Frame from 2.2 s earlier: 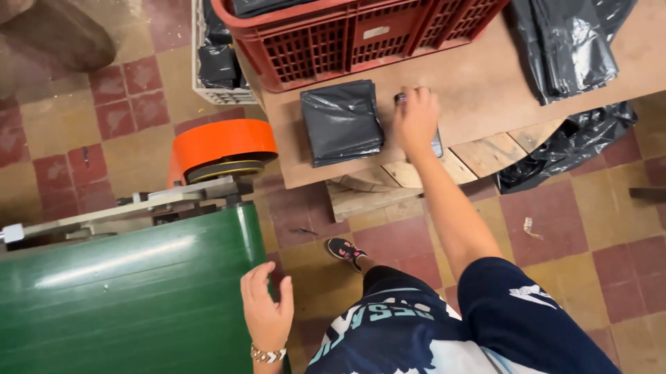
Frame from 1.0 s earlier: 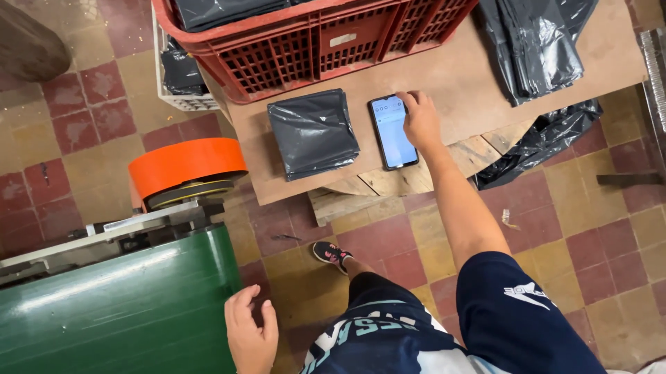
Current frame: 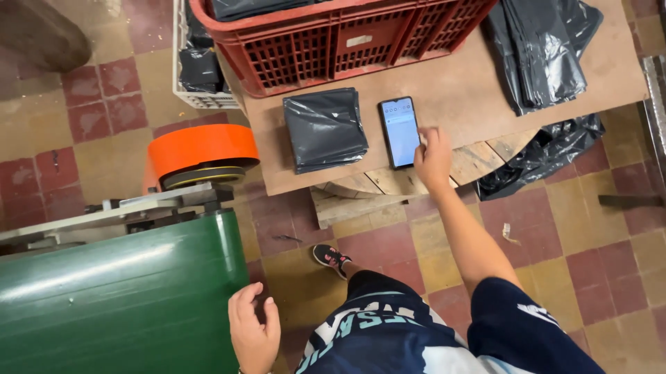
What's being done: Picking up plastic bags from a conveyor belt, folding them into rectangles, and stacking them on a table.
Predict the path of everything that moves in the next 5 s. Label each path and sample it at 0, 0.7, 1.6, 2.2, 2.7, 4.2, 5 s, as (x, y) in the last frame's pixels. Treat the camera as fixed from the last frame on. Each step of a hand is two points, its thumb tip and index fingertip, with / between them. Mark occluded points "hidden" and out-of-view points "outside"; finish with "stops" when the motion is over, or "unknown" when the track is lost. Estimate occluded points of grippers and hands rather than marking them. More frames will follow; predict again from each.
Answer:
left hand: (266, 301)/(258, 286) outside outside outside outside outside outside
right hand: (425, 147)/(419, 132) outside outside outside outside (228, 326)/(230, 310) (3, 345)/outside

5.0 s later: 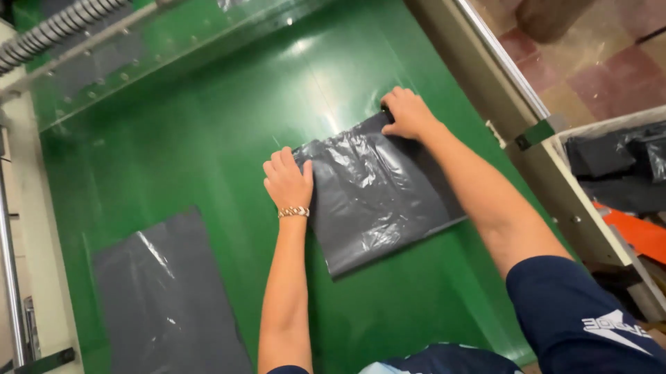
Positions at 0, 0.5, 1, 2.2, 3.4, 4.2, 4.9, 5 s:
black plastic bag: (377, 195) (374, 217) (389, 215) (406, 230) (397, 235) stops
black plastic bag: (169, 306) (169, 306) (169, 306) (169, 306) (215, 313) (231, 247) (218, 269) (208, 274)
left hand: (308, 165)/(288, 153) (278, 208)/(323, 199) (380, 222)/(361, 195) (376, 220)/(363, 230) outside (124, 289)/(123, 297) (81, 298)/(144, 273) (88, 303)/(139, 284)
right hand: (384, 131)/(383, 104) (427, 197)/(425, 191) (359, 219)/(351, 192) (429, 234)/(417, 234) outside (170, 224)/(180, 211) (182, 264)/(172, 259) (168, 315)/(187, 295)

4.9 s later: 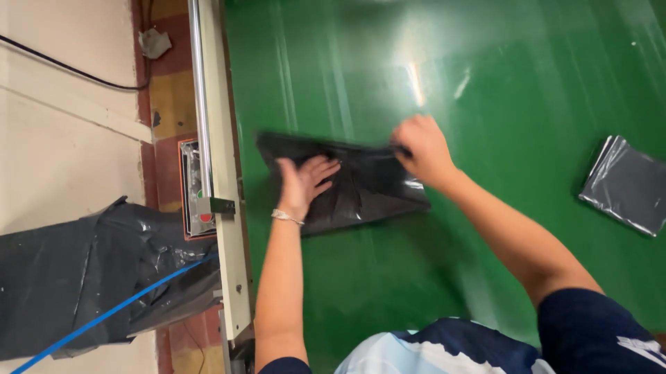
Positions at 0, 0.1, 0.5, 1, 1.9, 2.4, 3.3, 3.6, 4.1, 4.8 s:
black plastic bag: (628, 185) (628, 185) (628, 185) (628, 185) (628, 185) (628, 185) (628, 185) outside outside outside
black plastic bag: (346, 184) (336, 187) (356, 187) (370, 195) (404, 207) (448, 222) (642, 182) outside outside outside
left hand: (279, 158)/(328, 156) (264, 169)/(301, 169) (303, 157)/(301, 142) (301, 179)/(296, 167) (348, 177)/(360, 195) (415, 203)/(413, 196) (584, 157)/(559, 144) (651, 165)/(653, 152) outside outside
right hand: (394, 153)/(396, 144) (402, 195)/(406, 184) (404, 150)/(403, 135) (417, 155)/(416, 141) (421, 229)/(420, 243) (446, 222)/(452, 208) (665, 182)/outside outside outside outside

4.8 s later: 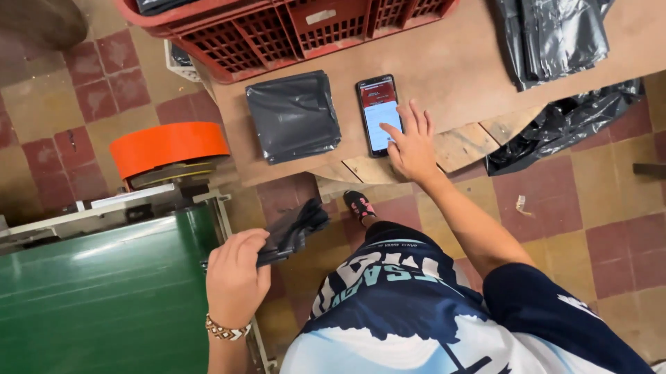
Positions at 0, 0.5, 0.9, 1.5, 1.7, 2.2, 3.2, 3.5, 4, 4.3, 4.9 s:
black plastic bag: (283, 237) (296, 176) (296, 116) hidden hidden hidden hidden hidden hidden hidden hidden
black plastic bag: (283, 233) (294, 172) (294, 112) (296, 104) (300, 100) (301, 110) stops
left hand: (255, 256)/(264, 241) (274, 163)/(222, 138) (259, 120)/(255, 121) (269, 124)/(258, 115) (274, 122)/(262, 111) (267, 125)/(251, 118) (326, 291)/(325, 292) (324, 300)/(327, 303) (321, 295)/(321, 299) (319, 296)/(322, 299) (321, 303)/(322, 312)
right hand: (392, 141)/(381, 127) (313, 159)/(312, 145) (295, 99)/(306, 96) (256, 124)/(245, 98) (262, 120)/(249, 94) (302, 179)/(284, 165) (391, 156)/(396, 126) (390, 155)/(396, 123) (397, 162)/(400, 138) (396, 162)/(398, 142) (405, 159)/(416, 145)

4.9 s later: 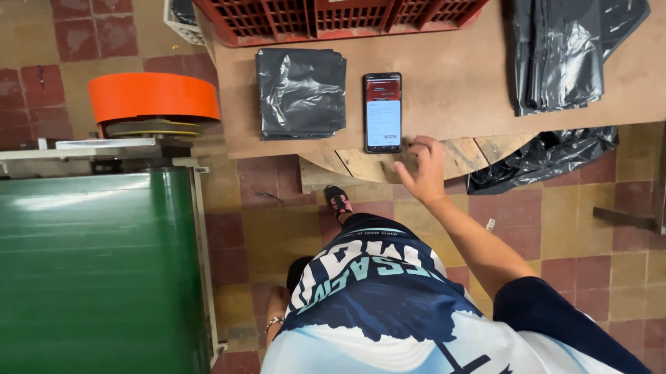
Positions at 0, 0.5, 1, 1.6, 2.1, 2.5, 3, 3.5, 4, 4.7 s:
black plastic bag: hidden hidden outside outside outside (5, 346) outside outside (48, 301) (28, 330)
left hand: (286, 291)/(285, 300) (272, 311)/(272, 310) outside outside (193, 349)/(162, 350) (95, 292)/(46, 297) (188, 332)/(143, 346) outside outside outside/(53, 365)
right hand: (398, 162)/(410, 151) (285, 283)/(280, 261) outside (305, 260)/(300, 242) (172, 318)/(114, 308) (191, 286)/(144, 298) (170, 270)/(146, 278) (46, 298)/(37, 302) outside (40, 278)/(38, 282)

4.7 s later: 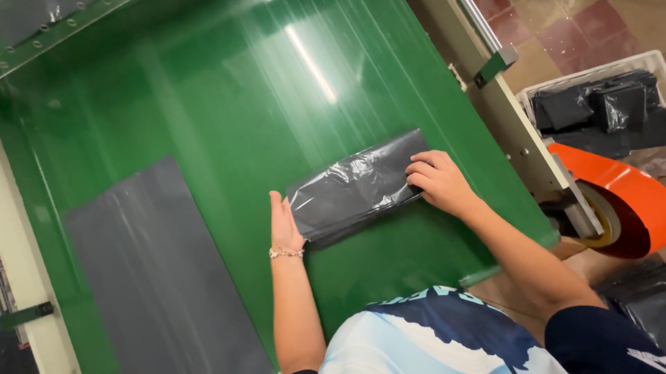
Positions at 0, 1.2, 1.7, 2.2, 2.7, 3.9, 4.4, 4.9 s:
black plastic bag: (359, 187) (387, 224) (400, 200) stops
black plastic bag: (161, 280) (161, 280) (161, 280) (169, 299) (156, 278) (161, 254) (169, 252) (220, 257)
left hand: (274, 203)/(295, 193) (372, 233)/(375, 240) (361, 262)/(327, 238) outside outside (41, 274)/(85, 262) (123, 308)/(120, 315) (145, 264)/(175, 271)
right hand: (414, 182)/(412, 183) (399, 263)/(380, 258) (430, 245)/(437, 228) outside (228, 363)/(225, 359) (172, 267)/(159, 266) (152, 308)/(110, 298) (206, 284)/(202, 286)

